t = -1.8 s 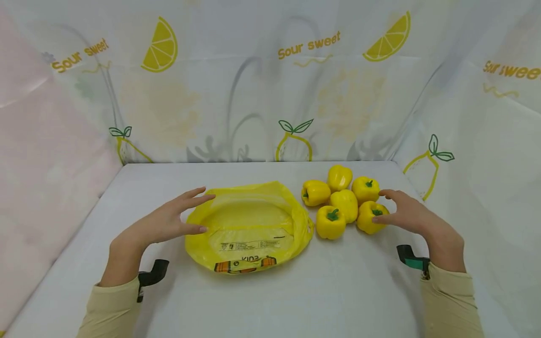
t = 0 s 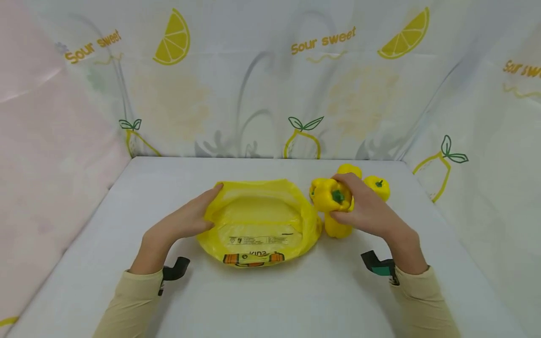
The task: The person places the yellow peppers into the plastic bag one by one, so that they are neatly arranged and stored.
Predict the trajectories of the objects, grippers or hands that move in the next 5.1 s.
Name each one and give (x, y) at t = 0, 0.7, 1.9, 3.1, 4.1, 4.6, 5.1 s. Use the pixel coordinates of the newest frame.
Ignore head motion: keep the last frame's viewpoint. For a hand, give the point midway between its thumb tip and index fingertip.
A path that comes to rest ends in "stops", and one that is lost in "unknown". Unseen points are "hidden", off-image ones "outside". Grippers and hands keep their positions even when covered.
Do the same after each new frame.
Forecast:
yellow bell pepper: (331, 196) (267, 206) (239, 205) stops
yellow bell pepper: (337, 226) (337, 226) (337, 226) (338, 221) (322, 194) (291, 198) (274, 208)
right hand: (328, 197) (260, 206) (245, 200) (322, 211) (318, 192) (285, 197) (267, 206)

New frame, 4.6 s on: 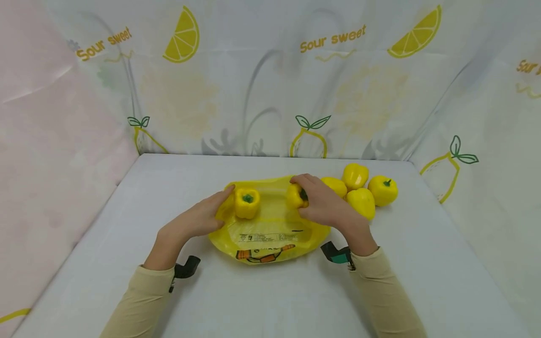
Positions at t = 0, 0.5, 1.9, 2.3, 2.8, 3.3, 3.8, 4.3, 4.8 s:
yellow bell pepper: (298, 196) (281, 206) (272, 201) stops
yellow bell pepper: (335, 187) (335, 187) hidden (327, 190) (327, 193) (324, 184) (306, 186) (298, 199) (298, 200)
right hand: (293, 196) (274, 205) (299, 177) (322, 184) (321, 191) (322, 184) (299, 187) (294, 200) (293, 202)

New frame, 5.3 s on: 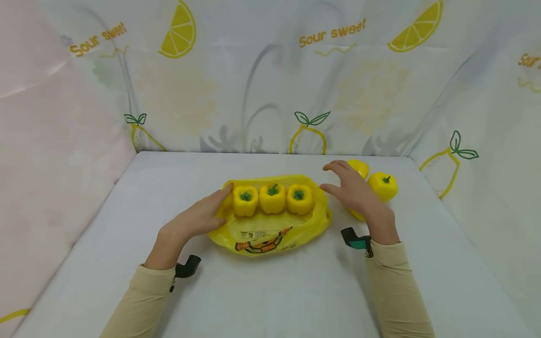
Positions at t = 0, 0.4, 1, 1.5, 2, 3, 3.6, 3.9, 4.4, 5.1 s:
yellow bell pepper: (358, 210) (359, 205) (353, 208) (342, 193) (321, 177) (246, 225) stops
right hand: (319, 179) (346, 190) (340, 200) (337, 190) (318, 182) (243, 230) (243, 229) (248, 221) (296, 180) (366, 172)

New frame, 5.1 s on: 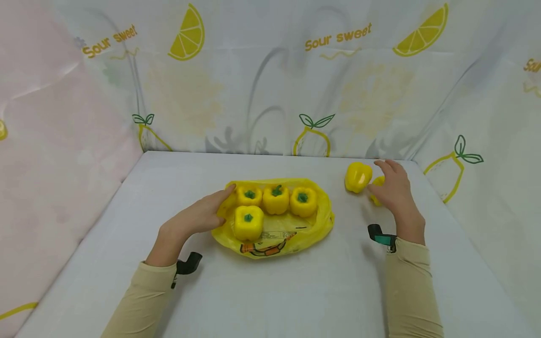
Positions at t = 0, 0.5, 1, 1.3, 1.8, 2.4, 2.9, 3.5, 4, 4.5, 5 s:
yellow bell pepper: (380, 191) (382, 191) (372, 183) (362, 176) (322, 187) (279, 221) stops
right hand: (370, 175) (374, 186) (363, 178) (354, 171) (310, 184) (271, 219) (272, 219) (281, 209) (321, 175) (347, 169) (355, 172)

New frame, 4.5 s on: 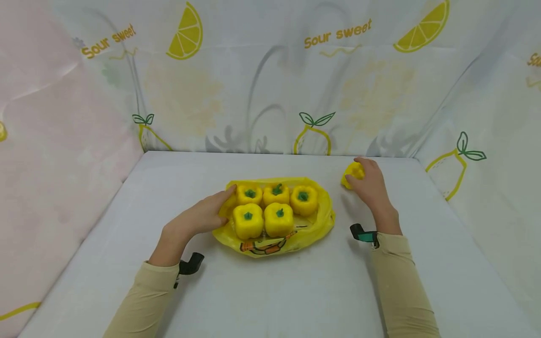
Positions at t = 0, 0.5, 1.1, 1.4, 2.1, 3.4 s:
yellow bell pepper: (353, 176) (355, 174) (360, 174) (358, 174) (351, 169) (303, 220)
right hand: (348, 168) (356, 170) (364, 176) (360, 175) (352, 164) (300, 214)

